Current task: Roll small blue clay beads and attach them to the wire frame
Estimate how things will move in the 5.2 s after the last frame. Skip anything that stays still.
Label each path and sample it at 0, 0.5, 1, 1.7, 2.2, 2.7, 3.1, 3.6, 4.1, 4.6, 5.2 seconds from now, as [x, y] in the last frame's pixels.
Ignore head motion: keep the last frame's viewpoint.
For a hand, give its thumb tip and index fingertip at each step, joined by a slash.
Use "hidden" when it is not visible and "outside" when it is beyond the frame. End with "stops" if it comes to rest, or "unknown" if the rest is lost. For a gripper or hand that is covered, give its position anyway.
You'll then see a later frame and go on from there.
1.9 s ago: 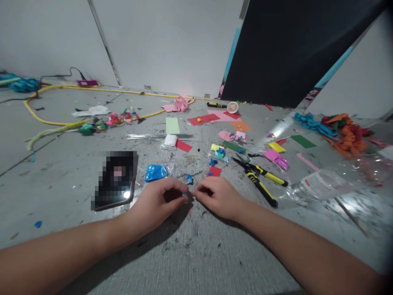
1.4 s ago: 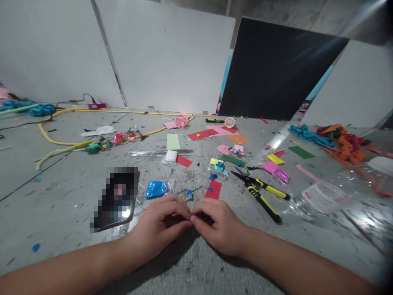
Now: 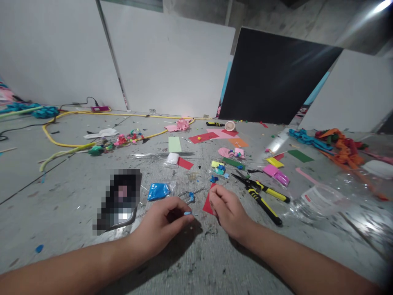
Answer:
left hand: [192, 215]/[189, 220] [187, 211]/[190, 214] [186, 212]/[191, 216] [200, 227]/[199, 234] [200, 227]/[201, 231] [199, 219]/[194, 225] [199, 222]/[194, 227] [187, 206]/[185, 209] [185, 216]/[183, 215] [193, 220]/[194, 209] [195, 216]/[193, 226]
right hand: [208, 194]/[213, 209] [197, 205]/[202, 210] [201, 203]/[204, 207] [198, 233]/[191, 234] [198, 225]/[196, 227] [202, 218]/[196, 218] [203, 221]/[200, 225] [206, 203]/[209, 208] [204, 207]/[205, 206] [205, 210]/[205, 211] [198, 216]/[202, 218]

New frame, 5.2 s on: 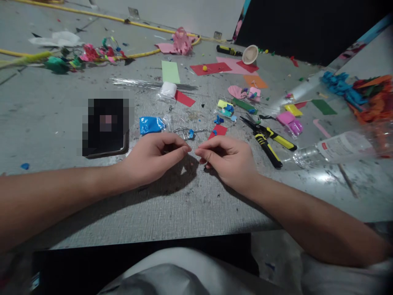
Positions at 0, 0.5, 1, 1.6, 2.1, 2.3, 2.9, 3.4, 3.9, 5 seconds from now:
small light blue clay piece: [186, 148] [186, 148] [186, 148] [186, 148] [186, 148] [186, 148] [186, 148] [191, 145] [195, 142] [199, 143]
left hand: [190, 151]/[187, 160] [199, 174]/[191, 181] [195, 163]/[188, 170] [191, 164]/[183, 168] [194, 166]/[185, 170] [193, 170]/[184, 174] [196, 171]/[186, 177] [189, 153]/[189, 154] [194, 154]/[193, 156] [201, 143]/[195, 151]
right hand: [193, 150]/[197, 154] [191, 174]/[190, 174] [196, 163]/[184, 163] [195, 163]/[185, 162] [191, 164]/[186, 164] [190, 168]/[189, 168] [186, 172]/[193, 164] [203, 135]/[207, 138] [196, 144]/[196, 143] [199, 149]/[198, 164]

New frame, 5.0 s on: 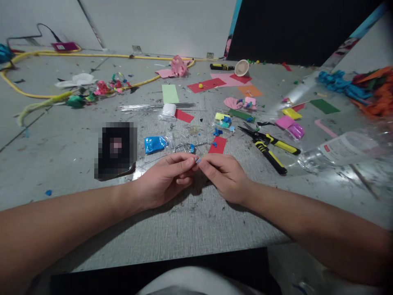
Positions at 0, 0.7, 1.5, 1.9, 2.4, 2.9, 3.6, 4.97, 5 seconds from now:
left hand: [199, 160]/[196, 167] [200, 161]/[198, 166] [200, 166]/[196, 166] [200, 165]/[195, 166] [200, 165]/[196, 166] [199, 167]/[198, 166] stops
right hand: [199, 165]/[200, 179] [199, 165]/[202, 179] [198, 165]/[198, 177] [198, 166]/[203, 180] [197, 168]/[202, 181] [197, 171]/[201, 181] [197, 172]/[204, 183] [197, 172]/[208, 185] [197, 172]/[208, 185]

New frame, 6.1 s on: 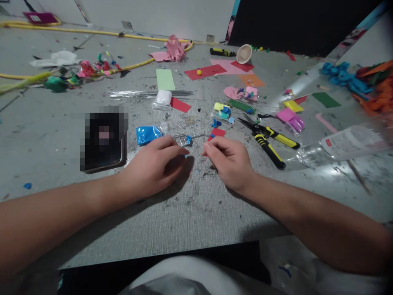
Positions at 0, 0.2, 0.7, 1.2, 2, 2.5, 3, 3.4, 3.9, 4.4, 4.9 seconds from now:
small light blue clay piece: [186, 156] [183, 155] [190, 155] [188, 153] [185, 150] [183, 149] [181, 148] [181, 148] [181, 148] [186, 148] [192, 147]
left hand: [186, 163]/[189, 157] [184, 158]/[185, 156] [190, 160]/[188, 158] [189, 160]/[188, 163] [188, 152]/[190, 148] [197, 161]/[191, 172] [196, 163]/[187, 174] [194, 166]/[185, 175] [194, 173]/[180, 180] [193, 162]/[187, 168] [202, 165]/[205, 164]
right hand: [204, 145]/[208, 162] [202, 145]/[207, 160] [193, 158]/[190, 160] [210, 139]/[210, 148] [196, 152]/[191, 157] [194, 165]/[182, 161] [190, 166]/[188, 165] [191, 166]/[187, 167] [185, 172]/[190, 168] [199, 141]/[201, 148] [210, 129]/[210, 140]

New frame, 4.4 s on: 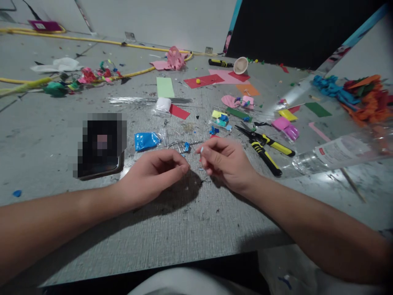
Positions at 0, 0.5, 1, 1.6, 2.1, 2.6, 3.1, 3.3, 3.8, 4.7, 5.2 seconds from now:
small light blue clay piece: [185, 155] [191, 155] [197, 154] [192, 158] [194, 158] [195, 158] [195, 159] [195, 159] [194, 164] stops
left hand: [191, 169]/[186, 176] [200, 172]/[203, 170] [204, 157]/[195, 158] [196, 157]/[192, 159] [196, 158]/[192, 156] [197, 161]/[192, 159] [199, 162]/[195, 161] [198, 164]/[194, 163] [197, 169]/[191, 167] stops
right hand: [198, 149]/[200, 155] [209, 137]/[209, 147] [216, 145]/[215, 162] [202, 165]/[195, 168] [199, 163]/[194, 163] [198, 163]/[194, 164] [198, 164]/[196, 167] [198, 164]/[196, 168] [198, 168]/[197, 173] [196, 169]/[196, 169] [196, 170]/[196, 169]

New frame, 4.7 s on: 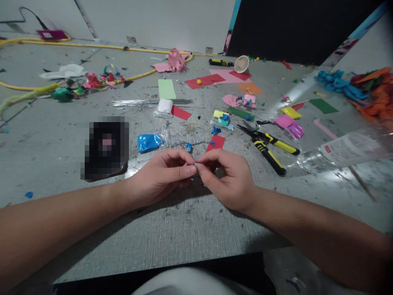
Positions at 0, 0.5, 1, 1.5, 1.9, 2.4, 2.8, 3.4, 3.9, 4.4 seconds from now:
small light blue clay piece: [196, 165] [196, 165] [197, 169] [196, 173] [196, 171] [196, 175] [196, 175] [197, 176] [196, 178] [195, 180]
left hand: [200, 170]/[193, 168] [198, 171]/[193, 167] [197, 173]/[193, 171] [196, 177]/[196, 174] [198, 176]/[193, 175] [198, 178]/[194, 178] [197, 180]/[194, 180] [197, 178]/[195, 179] [198, 181]/[194, 182] [197, 183]/[197, 186]
right hand: [198, 169]/[198, 169] [198, 171]/[198, 169] [198, 174]/[222, 186] [197, 177]/[217, 189] [198, 175]/[216, 188] [199, 179]/[212, 190] [199, 177]/[210, 188] [198, 183]/[209, 190] [197, 185]/[207, 191] [194, 186]/[209, 194]

